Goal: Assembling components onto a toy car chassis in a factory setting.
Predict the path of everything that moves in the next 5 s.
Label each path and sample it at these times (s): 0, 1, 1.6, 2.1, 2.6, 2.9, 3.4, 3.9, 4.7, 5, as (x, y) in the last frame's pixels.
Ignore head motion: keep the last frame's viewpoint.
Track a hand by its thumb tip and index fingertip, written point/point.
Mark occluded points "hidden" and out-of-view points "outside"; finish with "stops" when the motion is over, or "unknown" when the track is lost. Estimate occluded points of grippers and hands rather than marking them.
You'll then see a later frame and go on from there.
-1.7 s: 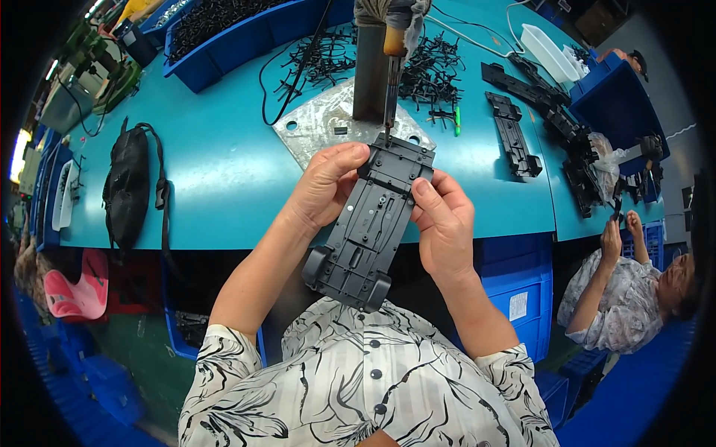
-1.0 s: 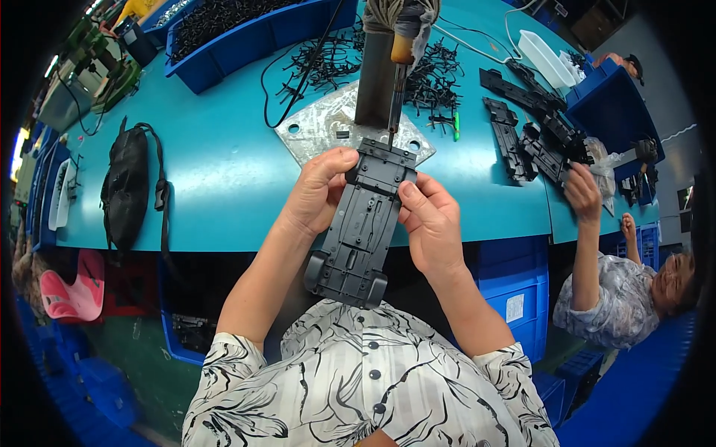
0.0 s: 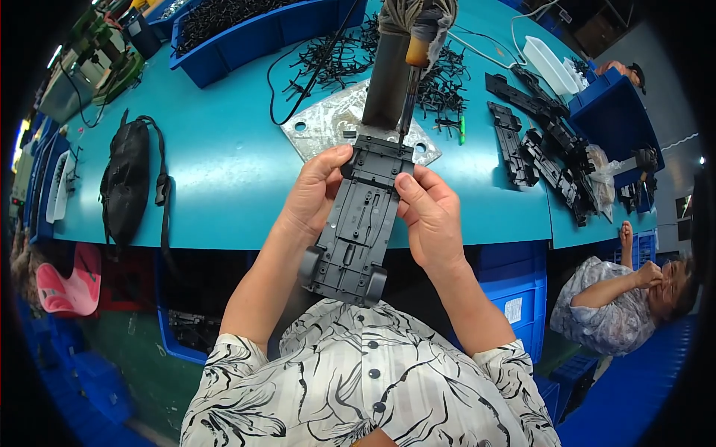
black toy car chassis: (360, 221) (358, 219) (356, 218) (355, 218) (357, 219) (357, 219) (357, 220) (359, 220) (407, 245) (415, 277)
left hand: (346, 148)/(363, 152) (348, 147)/(367, 153) (348, 145)/(368, 153) (347, 148)/(366, 154) (345, 151)/(363, 155) (347, 149)/(364, 155) (345, 149)/(363, 158) (346, 150)/(362, 152) (383, 206)/(390, 200) (386, 226)/(382, 232)
right hand: (405, 176)/(398, 166) (405, 174)/(404, 167) (404, 173)/(401, 165) (402, 175)/(400, 164) (402, 178)/(400, 166) (401, 177)/(400, 165) (399, 177)/(399, 166) (400, 177)/(399, 164) (429, 210)/(424, 205) (421, 230)/(423, 241)

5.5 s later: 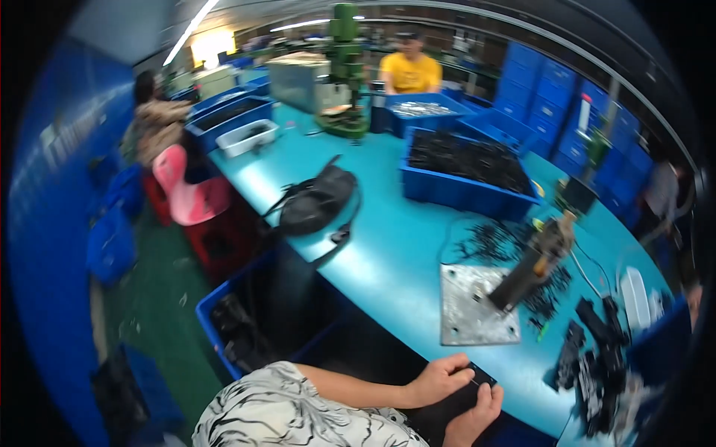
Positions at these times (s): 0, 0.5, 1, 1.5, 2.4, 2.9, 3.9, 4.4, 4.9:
black toy car chassis: (447, 405) (445, 392) (431, 365) (359, 259) (374, 263) stops
black toy car chassis: (568, 355) (568, 355) (568, 355) (568, 355) (580, 365) (533, 391) (461, 380) stops
small black plastic frame part: hidden hidden hidden hidden hidden hidden (538, 306) (560, 308) (559, 323)
left hand: (470, 374)/(465, 374) (459, 361)/(449, 363) (442, 315)/(439, 324) (377, 214)/(369, 223) (422, 319)/(435, 308) (494, 359)/(500, 384) (435, 391)/(443, 384) stops
right hand: (486, 386)/(482, 384) (476, 371)/(469, 373) (490, 363)/(485, 359) (552, 381)/(577, 375) (599, 390)/(593, 386) (594, 384)/(571, 392) (530, 309)/(543, 300) (560, 313)/(564, 308) (563, 326)/(566, 324)

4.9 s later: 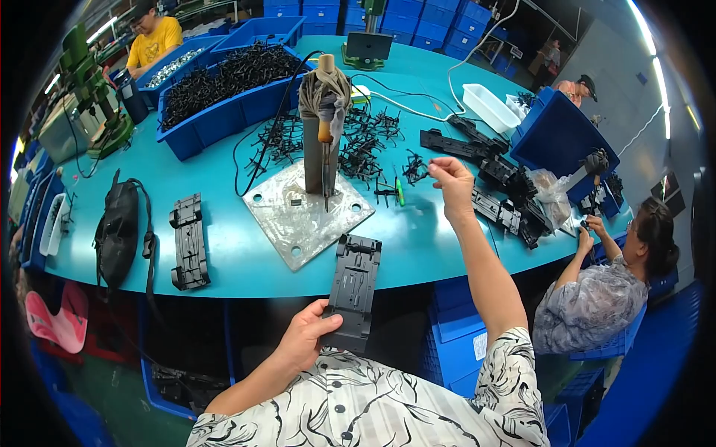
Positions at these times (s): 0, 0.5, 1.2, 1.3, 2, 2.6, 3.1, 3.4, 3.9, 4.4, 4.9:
black toy car chassis: (354, 293) (354, 288) (358, 288) (357, 289) (363, 284) (363, 281) (367, 280) (372, 278) (374, 287) (368, 292) (360, 295)
small black plastic frame part: (417, 169) (416, 182) (412, 237) (412, 237) (409, 244) (356, 320) (359, 324) (375, 326) (370, 335) (364, 342) (358, 341)
left hand: (340, 315)/(345, 304) (341, 312)/(346, 301) (342, 309)/(352, 303) (342, 309)/(352, 303) (347, 303)/(359, 298) (347, 299)/(357, 298) (355, 309)/(359, 308) (359, 313)/(362, 308) (353, 324)/(355, 318) (348, 330)/(348, 325) (344, 332)/(342, 328)
right hand: (425, 169)/(427, 166) (428, 171)/(429, 173) (419, 220)/(423, 216) (418, 222)/(422, 217) (418, 246)/(415, 238) (381, 316)/(368, 310) (381, 327)/(368, 321) (378, 332)/(385, 322) (377, 330)/(383, 331) (372, 331)/(378, 336) (366, 328)/(372, 336)

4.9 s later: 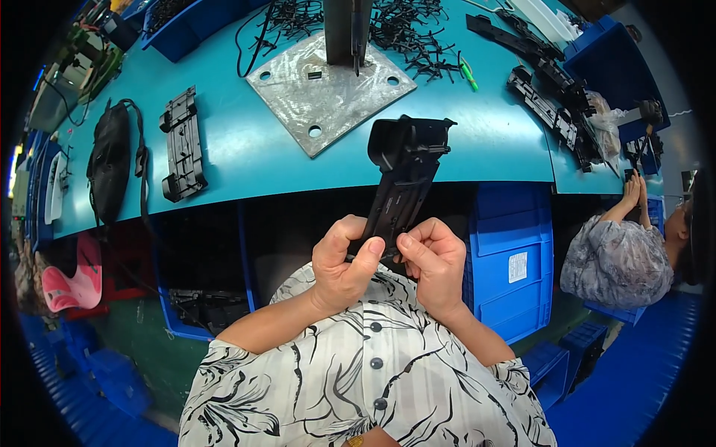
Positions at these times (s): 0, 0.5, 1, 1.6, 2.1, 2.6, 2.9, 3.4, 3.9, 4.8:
black toy car chassis: (399, 191) (393, 183) (388, 183) (380, 182) (382, 183) (382, 181) (392, 172) (418, 176) (452, 170) (413, 162)
left hand: (377, 241)/(375, 235) (376, 240)/(372, 234) (369, 236)/(366, 229) (370, 235)/(361, 227) (372, 237)/(362, 229) (374, 232)/(364, 223) (374, 229)/(365, 221) (400, 212)/(397, 200) (419, 196)/(416, 184) (366, 178)/(376, 153)
right hand: (404, 235)/(410, 246) (396, 229)/(401, 236) (397, 232)/(396, 239) (393, 232)/(391, 241) (395, 231)/(394, 240) (394, 230)/(401, 220) (392, 222)/(397, 217) (411, 198)/(405, 188) (433, 180)/(432, 173) (419, 175)/(403, 174)

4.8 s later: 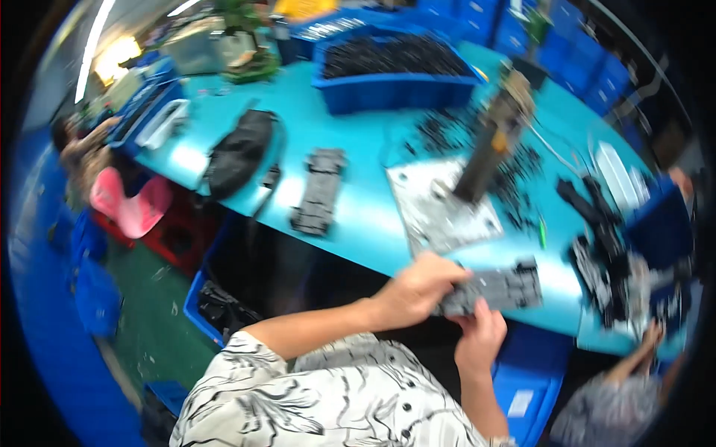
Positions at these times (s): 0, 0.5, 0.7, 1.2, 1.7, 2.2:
black toy car chassis: (483, 291) (475, 277) (478, 270) (480, 247) (486, 237) (488, 235)
left hand: (449, 289)/(465, 276) (436, 271)/(444, 264) (437, 260)/(443, 257) (444, 226)/(448, 233) (449, 212)/(453, 220) (451, 206)/(456, 215)
right hand: (483, 302)/(471, 297) (474, 288)/(463, 290) (474, 281)/(460, 273) (480, 255)/(463, 247) (485, 245)/(467, 238) (485, 242)/(466, 235)

